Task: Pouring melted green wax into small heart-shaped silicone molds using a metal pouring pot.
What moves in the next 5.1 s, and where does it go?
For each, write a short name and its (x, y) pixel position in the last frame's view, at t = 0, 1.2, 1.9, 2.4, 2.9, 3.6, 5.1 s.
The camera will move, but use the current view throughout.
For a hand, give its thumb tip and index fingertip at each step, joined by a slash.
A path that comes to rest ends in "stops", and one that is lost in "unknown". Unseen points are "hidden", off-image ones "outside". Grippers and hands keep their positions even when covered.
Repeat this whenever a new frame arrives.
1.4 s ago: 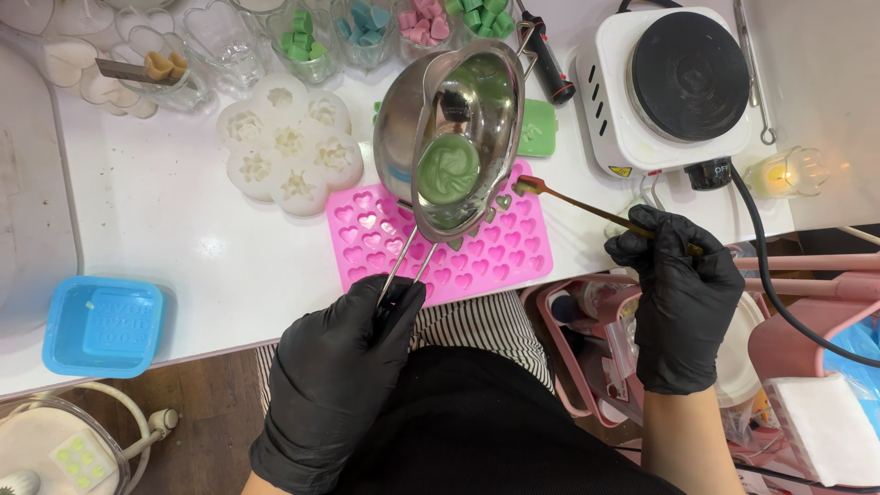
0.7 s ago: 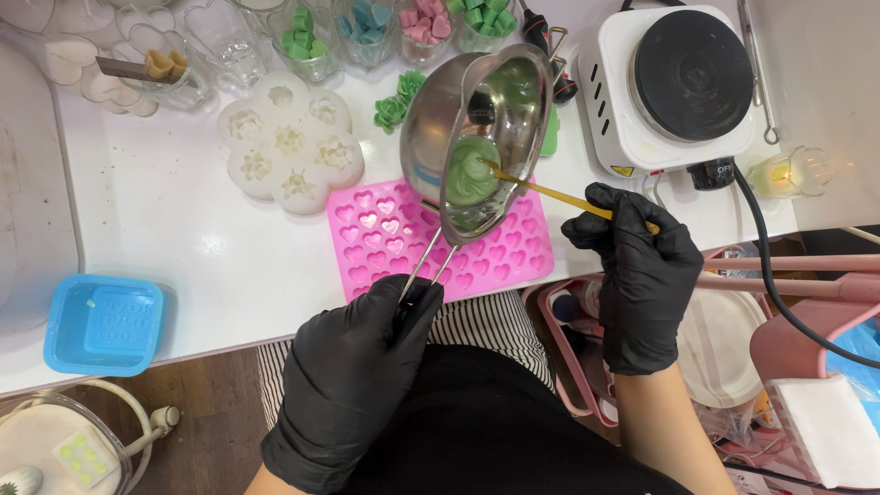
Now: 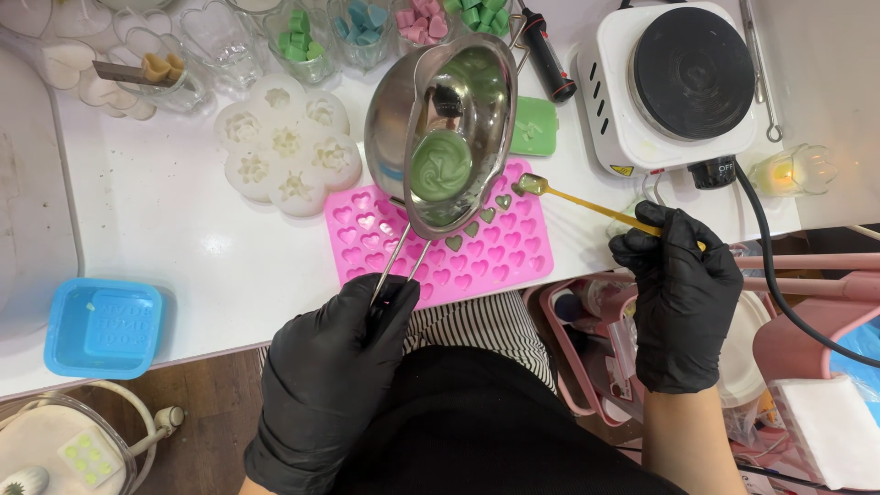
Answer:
stainless steel pouring pot: (441, 135) (370, 167) (348, 175) (320, 117) (353, 83) (337, 84) (350, 81)
long gold spoon: (609, 213) (488, 199) (475, 194) (489, 134) (512, 111) (485, 108) (543, 90)
left hand: (408, 304)/(395, 289) (344, 360)/(335, 328) (326, 375)/(321, 329) (302, 327)/(307, 304) (326, 287)/(322, 271) (319, 278)/(317, 266) (331, 279)/(327, 264)
right hand: (675, 224)/(655, 212) (560, 190)/(534, 183) (543, 188)/(524, 176) (582, 135)/(565, 128) (601, 110)/(595, 106) (559, 112)/(545, 107) (637, 101)/(629, 86)

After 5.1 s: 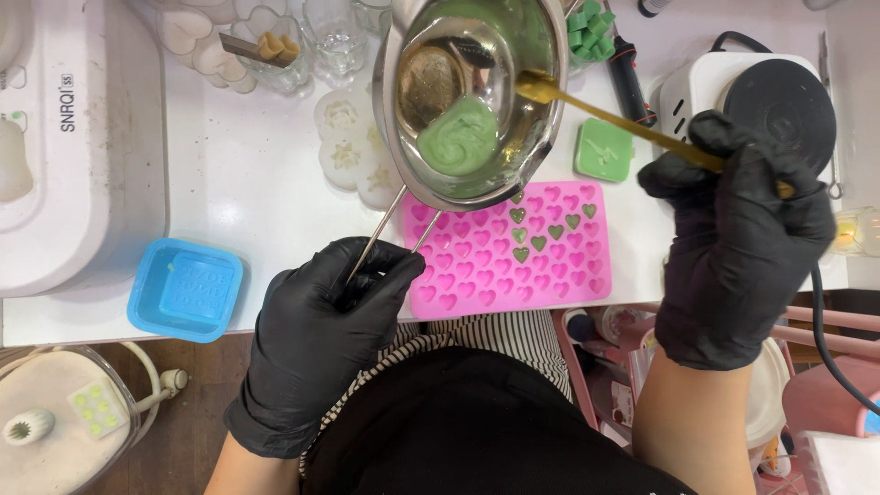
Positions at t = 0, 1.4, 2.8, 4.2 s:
stainless steel pouring pot: (472, 94) (421, 152) (454, 163) (447, 166)
long gold spoon: (646, 133) (591, 243) (550, 205) (598, 243)
left hand: (411, 277)/(408, 261) (377, 334)/(367, 313) (397, 337)/(387, 316) (392, 338)/(385, 315)
right hand: (744, 163)/(739, 147) (669, 240)/(640, 234) (618, 213)/(606, 199) (674, 247)/(643, 239)

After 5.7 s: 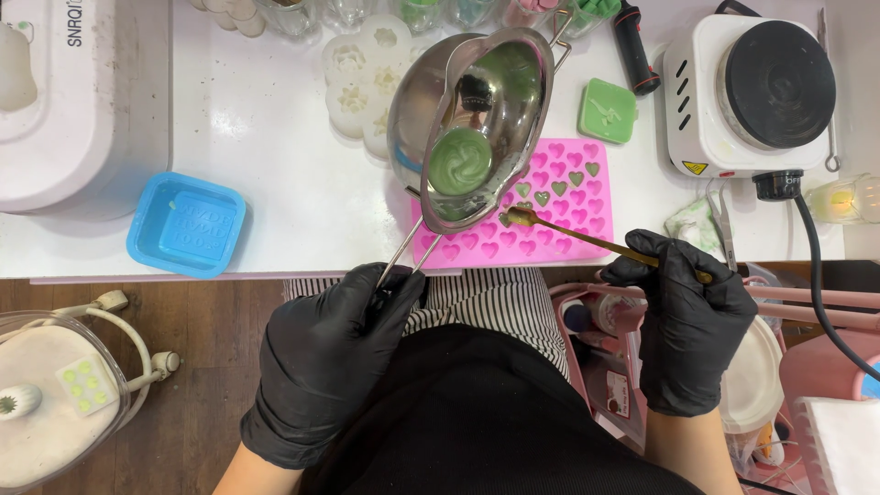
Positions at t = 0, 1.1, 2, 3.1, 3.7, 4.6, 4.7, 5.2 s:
stainless steel pouring pot: (470, 127) (474, 130) (489, 137) (447, 128) (425, 118) (450, 133) (460, 136) (467, 141)
long gold spoon: (605, 245) (604, 223) (587, 181) (570, 194) (587, 231) (575, 200) (568, 189) (557, 208)
left hand: (412, 296)/(402, 277) (410, 300)/(398, 274) (419, 305)/(412, 279) (388, 304)/(381, 278) (372, 302)/(359, 276) (387, 310)/(371, 288) (392, 314)/(375, 291) (389, 320)/(383, 289)
right hand: (672, 249)/(651, 237) (673, 223)/(645, 215) (656, 193)/(639, 179) (654, 194)/(621, 184) (659, 228)/(629, 221) (655, 208)/(627, 198) (639, 200)/(619, 186) (628, 207)/(601, 198)

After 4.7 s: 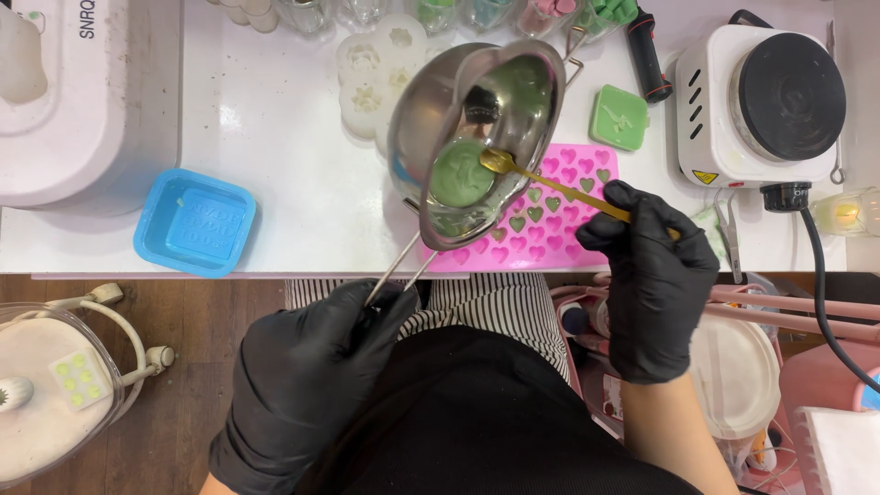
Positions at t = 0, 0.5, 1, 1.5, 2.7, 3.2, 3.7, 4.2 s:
long gold spoon: (577, 195) (565, 213) (590, 248) (598, 230) (592, 249) (592, 243) (561, 186) (551, 204)
right hand: (648, 209)/(629, 195) (636, 215)/(609, 206) (658, 254)/(636, 241) (672, 231)/(641, 222) (664, 257)/(639, 245) (660, 249)/(636, 238) (621, 195)/(604, 180) (623, 202)/(595, 193)

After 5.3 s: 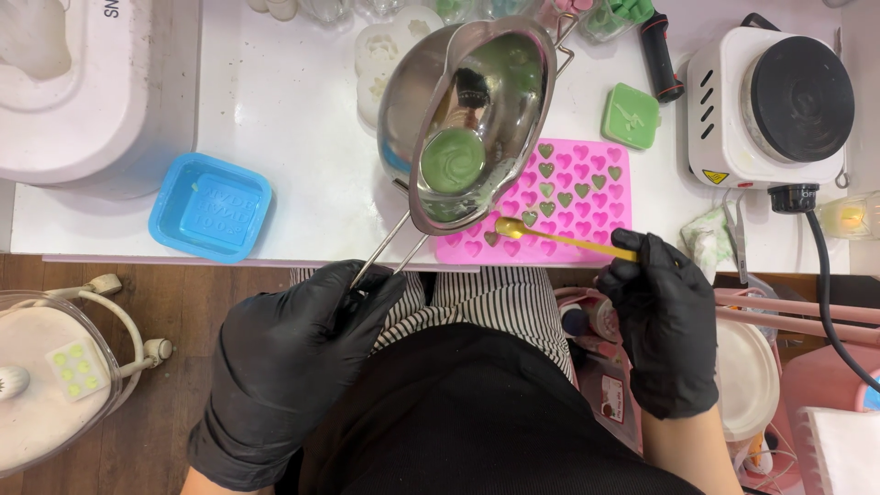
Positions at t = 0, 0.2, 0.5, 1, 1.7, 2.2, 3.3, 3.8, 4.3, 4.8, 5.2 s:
stainless steel pouring pot: (466, 122) (474, 128) (488, 132) (484, 131) (476, 120) (484, 128) (464, 114) (466, 113) (468, 146) (425, 168) (391, 154)
long gold spoon: (586, 245) (580, 212) (566, 192) (577, 222) (591, 254) (576, 184) (587, 254) (588, 242) (554, 187) (546, 219) (572, 242)
left hand: (388, 300)/(373, 271) (393, 303)/(380, 277) (402, 306)/(393, 278) (399, 297)/(387, 269) (394, 291)/(375, 269) (398, 296)/(383, 270) (386, 288)/(367, 263) (388, 287)/(371, 263) (390, 319)/(378, 293) (365, 340)/(341, 321) (345, 336)/(318, 315)
right hand: (654, 248)/(625, 238) (661, 223)/(631, 209) (629, 198)/(612, 185) (651, 222)/(620, 213) (657, 263)/(642, 250) (644, 196)/(625, 181) (658, 261)/(633, 248) (663, 244)/(637, 235) (618, 188)/(602, 176) (622, 209)/(592, 202) (642, 236)/(614, 229)

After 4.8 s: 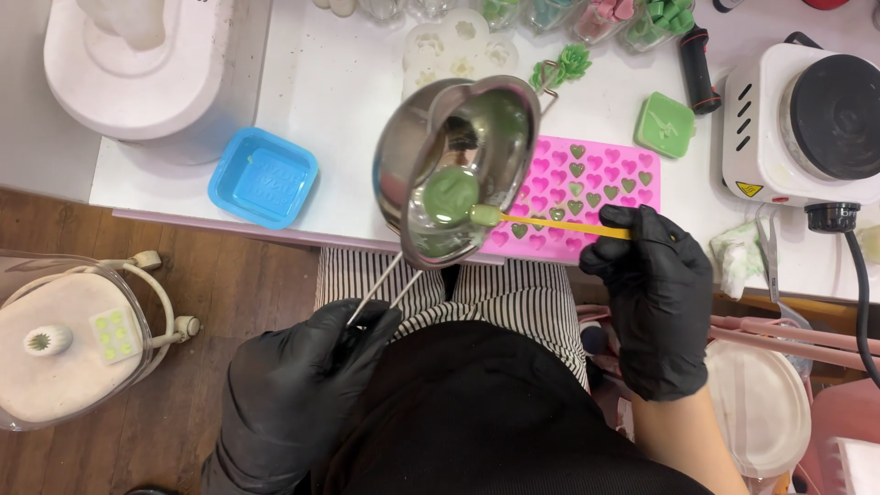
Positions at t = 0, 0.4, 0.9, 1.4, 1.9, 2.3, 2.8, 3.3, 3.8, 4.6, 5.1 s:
stainless steel pouring pot: (457, 168) (424, 153) (435, 154) (465, 169) (459, 172) (449, 166) (453, 166) (470, 174) (447, 167) (459, 169) (478, 176)
long gold spoon: (569, 227) (594, 251) (595, 253) (550, 216) (573, 241) (591, 262) (596, 241) (543, 223) (589, 253) (591, 234) (552, 219)
left hand: (387, 331)/(366, 310) (369, 325)/(344, 303) (373, 329)/(354, 304) (394, 339)/(377, 317) (394, 333)/(377, 313) (383, 328)/(364, 310) (383, 328)/(365, 309) (393, 339)/(378, 312) (379, 329)/(361, 307) (389, 331)/(370, 310) (399, 338)/(385, 311)
right hand: (648, 221)/(618, 213) (667, 249)/(638, 241) (667, 252)/(637, 246) (618, 227)/(599, 213) (642, 245)/(614, 234) (659, 269)/(635, 257) (668, 248)/(639, 238) (604, 224)/(580, 213) (656, 259)/(635, 244) (664, 242)/(636, 230) (623, 226)/(601, 213)

